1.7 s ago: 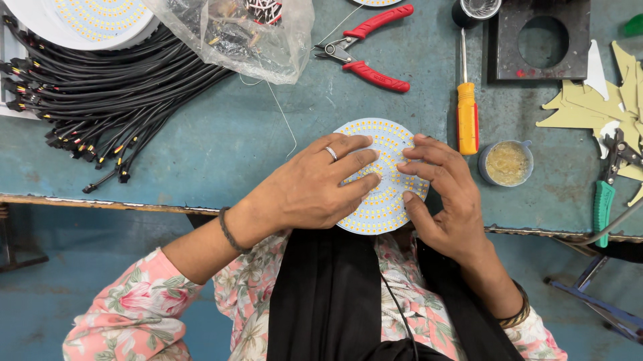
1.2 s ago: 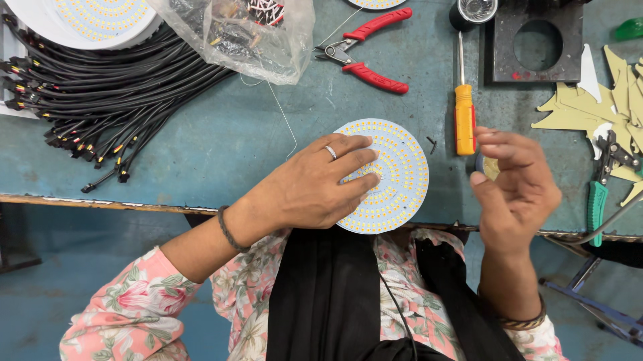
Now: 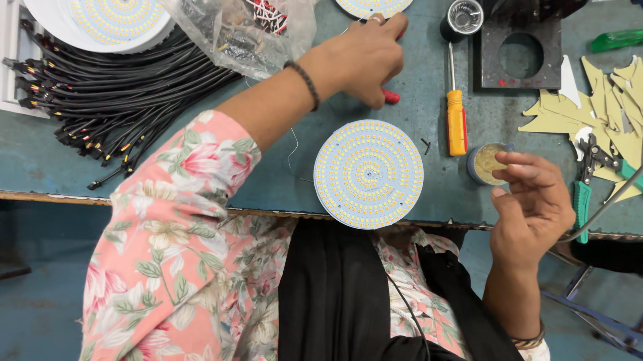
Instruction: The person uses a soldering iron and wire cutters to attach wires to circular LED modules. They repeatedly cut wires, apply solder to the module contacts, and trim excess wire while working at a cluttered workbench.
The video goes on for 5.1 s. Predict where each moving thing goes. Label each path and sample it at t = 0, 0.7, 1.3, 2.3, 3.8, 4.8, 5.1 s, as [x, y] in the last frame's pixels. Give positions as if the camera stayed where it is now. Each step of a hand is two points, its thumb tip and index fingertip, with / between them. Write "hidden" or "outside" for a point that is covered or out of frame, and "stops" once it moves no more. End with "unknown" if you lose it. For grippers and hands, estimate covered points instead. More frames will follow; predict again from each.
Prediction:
red-handled wire cutters: [372, 68] [334, 81] [370, 173] [389, 164] outside outside outside
left hand: [379, 102]/[375, 82] [367, 102]/[361, 40] [378, 191]/[345, 154] [391, 187]/[362, 161] [560, 165]/[578, 134] [576, 161]/[600, 139] [579, 152]/[602, 129]
right hand: [497, 188]/[512, 173] [601, 130]/[615, 104] [629, 65]/[610, 71] [607, 62]/[600, 66] outside outside outside

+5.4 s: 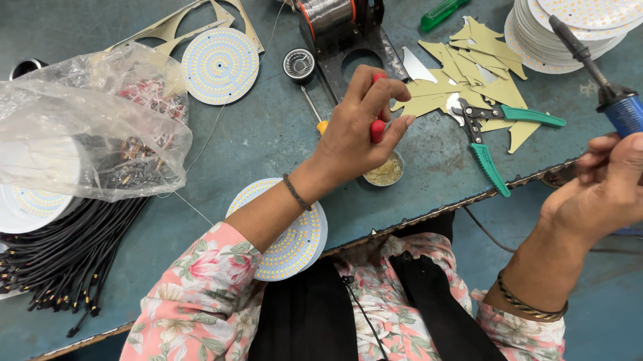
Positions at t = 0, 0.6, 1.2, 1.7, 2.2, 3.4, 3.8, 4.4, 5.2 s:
red-handled wire cutters: [379, 112] [372, 114] [390, 88] [396, 89] [405, 84] [324, 106] [339, 107] [335, 93] [311, 82]
blue soldering iron: [618, 103] [615, 101] [617, 100] [625, 108] [632, 111] [553, 179] [476, 186] [421, 167] [476, 134]
left hand: [408, 119]/[404, 96] [400, 122]/[396, 102] [423, 68]/[402, 49] [423, 76]/[403, 54] [426, 82]/[407, 59] [372, 95]/[341, 94] [388, 104]/[358, 105] [382, 84]/[351, 89] [364, 66]/[328, 80]
right hand: [640, 144]/[606, 153] [637, 144]/[604, 153] outside/[614, 142] outside/[618, 152] outside/[625, 156] [571, 218]/[581, 189] [415, 207]/[438, 220] [381, 198]/[395, 202] [438, 183]/[469, 153]

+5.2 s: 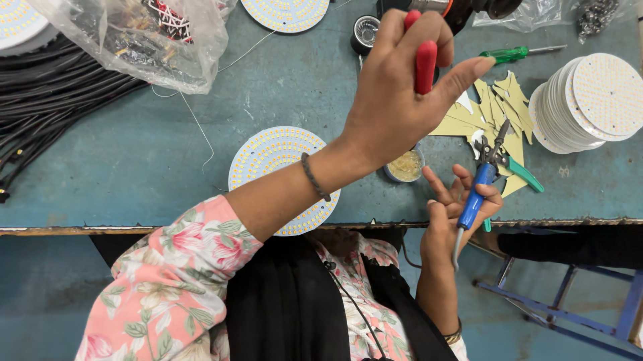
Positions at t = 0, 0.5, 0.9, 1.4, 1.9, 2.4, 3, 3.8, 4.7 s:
red-handled wire cutters: [422, 58] [383, 59] [210, 73] [155, 106] outside outside outside outside outside
blue soldering iron: [485, 174] [488, 176] [515, 191] [519, 205] [498, 152] [314, 124] [283, 118] [272, 119] [285, 113]
left hand: [488, 69]/[437, 66] [461, 35]/[407, 46] [247, 26]/[218, 25] [170, 77]/[161, 79] outside outside outside outside outside
right hand: [431, 203]/[474, 188] [434, 206]/[475, 191] [533, 243]/[535, 210] [545, 212]/[532, 207] [537, 180]/[503, 169] [326, 122]/[340, 129] [286, 104]/[302, 109] [272, 105]/[287, 110] [297, 95]/[304, 98]

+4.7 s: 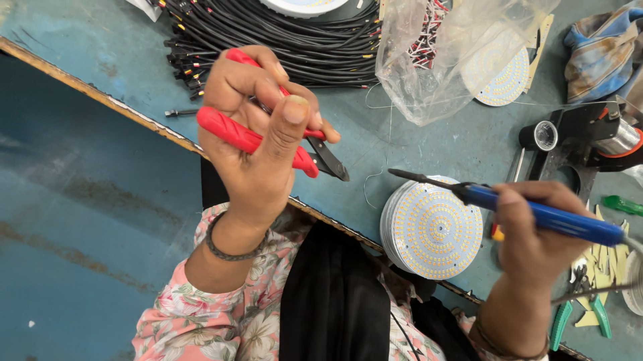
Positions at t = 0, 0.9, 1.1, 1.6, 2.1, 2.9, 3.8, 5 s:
red-handled wire cutters: [279, 127] [494, 218] [494, 219] [498, 218] [499, 218] [505, 214] stops
blue soldering iron: [487, 198] [543, 333] [530, 340] [524, 333] [529, 333] [531, 315] [553, 311] [542, 305]
left hand: [304, 103]/[282, 97] [541, 256]/[515, 222] [537, 257]/[514, 221] [539, 259]/[512, 222] [542, 257]/[512, 224] [549, 258]/[514, 222] stops
right hand: [517, 195]/[514, 196] outside/[550, 357] outside outside outside/[560, 357] [562, 330]/[558, 332] [582, 323]/[582, 323] [564, 312]/[567, 312]

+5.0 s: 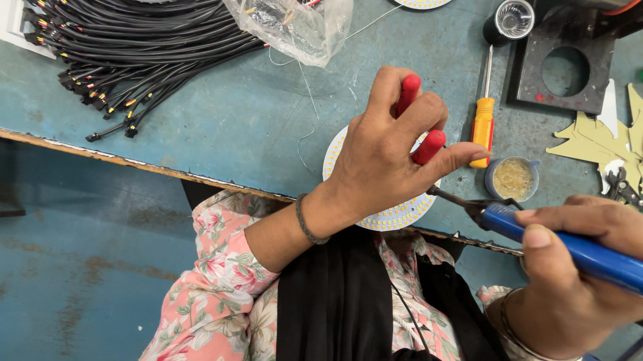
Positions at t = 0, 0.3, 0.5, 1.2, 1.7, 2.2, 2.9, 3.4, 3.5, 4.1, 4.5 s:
red-handled wire cutters: [416, 124] [414, 124] [414, 124] [413, 125] [413, 125] [413, 126] [354, 116] [301, 116] [297, 116] [266, 117] [264, 117]
blue soldering iron: [502, 221] [500, 217] [499, 216] [503, 208] [506, 211] [528, 219] [511, 224] [498, 210] [498, 209] [581, 205] [583, 200]
left hand: [481, 160]/[432, 131] [482, 161]/[430, 133] [480, 162]/[429, 134] [480, 163]/[428, 137] [479, 164]/[430, 134] [483, 163]/[431, 133] [427, 144]/[388, 110] [362, 135]/[349, 100] [360, 134]/[346, 99] [307, 146]/[308, 128] [302, 166]/[300, 153]
right hand: [527, 222]/[537, 222] [527, 221]/[536, 220] [526, 219]/[534, 220] [533, 213]/[545, 216] [540, 219]/[548, 222] [567, 229]/[570, 231] [552, 229]/[554, 228] [545, 220]/[544, 219] [548, 219]/[546, 219] outside [624, 214]/[612, 214]

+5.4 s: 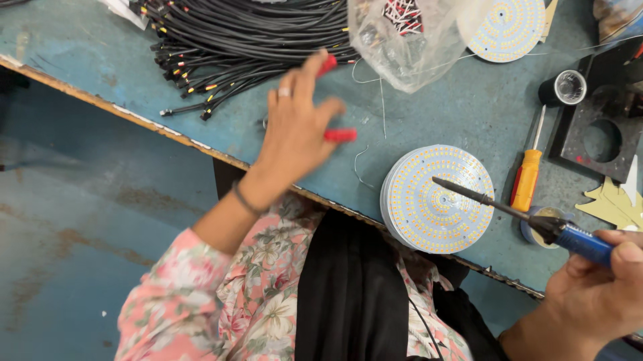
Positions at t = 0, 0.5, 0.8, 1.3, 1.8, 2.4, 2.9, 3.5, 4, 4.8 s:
blue soldering iron: [571, 238] [578, 238] [575, 245] [587, 257] [602, 265] [605, 265] [606, 264] [603, 265] [635, 305] outside
short piece of solder wire: [356, 168] [356, 168] [366, 158] [421, 186] [499, 212] [529, 220] [532, 220] [531, 220] [366, 126] [350, 163]
left hand: [352, 138]/[339, 115] [362, 164]/[353, 148] [364, 161]/[355, 154] [411, 189]/[411, 185] [488, 218]/[491, 214] [517, 227]/[513, 219] [518, 226]/[514, 216] [519, 226]/[516, 214] [373, 167]/[379, 145] [420, 254]/[431, 196]
right hand: [624, 258]/[606, 262] [631, 270]/[600, 258] [629, 273]/[600, 268] outside/[613, 278] [631, 267]/[609, 264] [635, 269]/[614, 266] [639, 268]/[614, 265] [634, 268]/[611, 263] outside outside

